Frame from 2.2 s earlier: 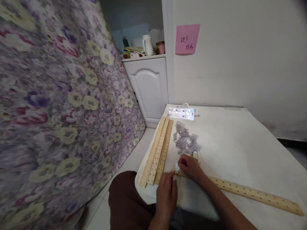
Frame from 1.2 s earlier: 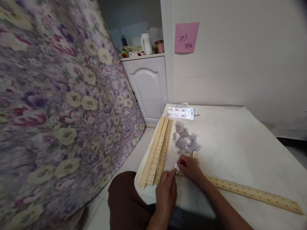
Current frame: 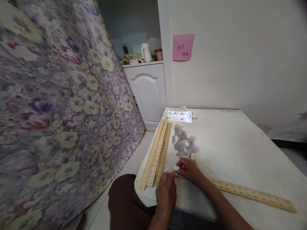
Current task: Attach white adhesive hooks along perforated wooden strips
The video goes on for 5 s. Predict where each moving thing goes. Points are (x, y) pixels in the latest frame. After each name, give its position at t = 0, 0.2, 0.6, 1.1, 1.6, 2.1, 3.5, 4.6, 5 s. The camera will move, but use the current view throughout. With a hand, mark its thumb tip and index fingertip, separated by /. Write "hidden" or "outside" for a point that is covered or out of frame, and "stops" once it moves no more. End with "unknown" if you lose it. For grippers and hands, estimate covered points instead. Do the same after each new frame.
perforated wooden strip: (226, 187) (226, 187) (225, 187) (223, 191) (218, 193) stops
white adhesive hook: (177, 169) (176, 170) (173, 163) stops
white adhesive hook: (193, 157) (193, 157) (193, 157) (193, 157) (193, 157) (193, 157) (190, 188) (188, 188) (189, 186)
left hand: (171, 182)/(176, 172) (172, 181)/(175, 171) (171, 180)/(170, 170) (170, 181)/(169, 171) (171, 181)/(172, 172) (171, 181)/(172, 173) (192, 190)/(194, 185) (190, 187)/(188, 191) (189, 185)/(187, 192)
right hand: (179, 172)/(178, 168) (180, 172)/(177, 165) (214, 187)/(211, 178) (214, 188)/(211, 185) (207, 177)/(206, 176) (198, 164)/(198, 166) (192, 180)/(197, 186) (191, 189)/(195, 192) (191, 185)/(191, 186)

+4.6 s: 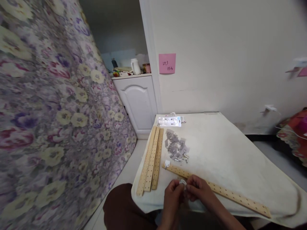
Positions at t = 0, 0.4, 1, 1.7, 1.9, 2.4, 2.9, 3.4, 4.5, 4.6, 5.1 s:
white adhesive hook: (183, 183) (183, 182) (181, 169) stops
left hand: (184, 183)/(183, 188) (184, 182)/(183, 189) (176, 185)/(177, 182) (174, 180)/(178, 171) stops
right hand: (185, 185)/(189, 188) (185, 182)/(186, 183) (184, 166)/(181, 168) (183, 165)/(179, 166) (183, 166)/(180, 166) (183, 165)/(179, 166) (181, 167)/(179, 166) stops

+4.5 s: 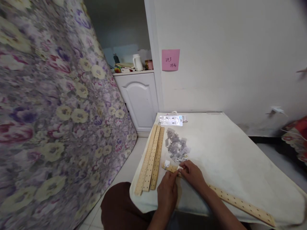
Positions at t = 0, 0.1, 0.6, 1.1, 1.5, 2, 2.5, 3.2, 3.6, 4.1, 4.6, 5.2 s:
white adhesive hook: hidden hidden hidden (186, 159) (186, 155) (194, 163) (195, 176) stops
left hand: (173, 183)/(178, 171) (173, 183)/(178, 171) (173, 182)/(179, 172) (172, 180)/(176, 170) (173, 180)/(176, 171) (174, 179)/(176, 171) (186, 196)/(191, 188) (187, 194)/(192, 180) (187, 192)/(192, 178) stops
right hand: (181, 170)/(181, 167) (181, 170)/(181, 167) (181, 170)/(181, 168) (192, 162)/(189, 161) (190, 154)/(187, 154) (197, 164)/(197, 164) (199, 175)/(196, 176) (199, 173)/(192, 171) (199, 174)/(192, 172) (199, 173)/(193, 172) (199, 173)/(193, 172) (197, 175)/(194, 173)

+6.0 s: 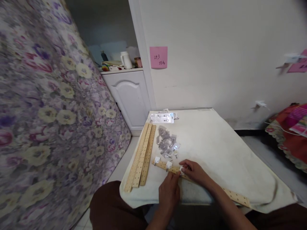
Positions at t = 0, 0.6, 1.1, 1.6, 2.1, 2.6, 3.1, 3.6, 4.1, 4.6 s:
white adhesive hook: (176, 154) (176, 154) (181, 153) (189, 163) (194, 173) (199, 178) (204, 183) (200, 177) stops
left hand: (174, 187)/(180, 172) (174, 187)/(179, 174) (174, 185)/(179, 173) (181, 177)/(180, 165) (198, 180)/(197, 174) (206, 181)/(203, 173) (206, 183)/(207, 190) (202, 195)/(202, 194) (196, 193)/(200, 190) (195, 191)/(200, 180)
right hand: (183, 170)/(180, 166) (182, 155)/(177, 152) (185, 154)/(183, 154) (195, 164)/(192, 165) (201, 173)/(197, 175) (206, 177)/(204, 179) (207, 183)/(204, 181) (203, 174)/(198, 174) stops

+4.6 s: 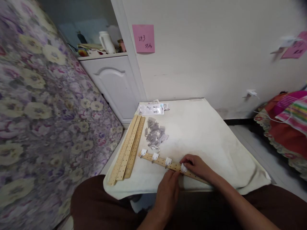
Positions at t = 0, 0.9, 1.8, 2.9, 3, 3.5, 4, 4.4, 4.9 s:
left hand: (177, 183)/(183, 172) (176, 183)/(184, 172) (178, 182)/(185, 172) (182, 173)/(184, 173) (182, 173)/(184, 173) (180, 174)/(184, 171) (175, 174)/(181, 168) (150, 148)/(152, 149) (153, 146)/(155, 149)
right hand: (186, 164)/(181, 165) (186, 164)/(181, 164) (186, 164)/(181, 165) (187, 169)/(181, 165) (187, 170)/(182, 165) (186, 171)/(181, 165) (188, 163)/(184, 159) (190, 156)/(188, 155) (192, 154)/(190, 153)

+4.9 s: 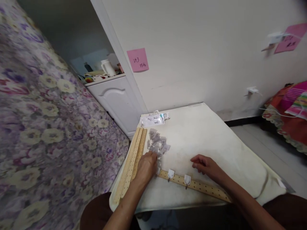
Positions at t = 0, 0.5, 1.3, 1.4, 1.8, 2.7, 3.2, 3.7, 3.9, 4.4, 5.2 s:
white adhesive hook: (158, 158) (175, 153) (193, 165) (193, 165) (198, 171) (207, 183) stops
left hand: (155, 160)/(157, 162) (172, 153)/(172, 157) (189, 162)/(193, 164) (190, 162)/(194, 164) (195, 165)/(198, 162) (210, 221)/(218, 223) (202, 211)/(207, 193) (202, 208)/(207, 188) (202, 208)/(207, 188) (202, 207)/(207, 188) (203, 201)/(210, 187)
right hand: (194, 165)/(192, 163) (197, 160)/(195, 158) (196, 162)/(197, 169) (195, 163)/(198, 169) (198, 169)/(198, 167) (208, 180)/(210, 181) stops

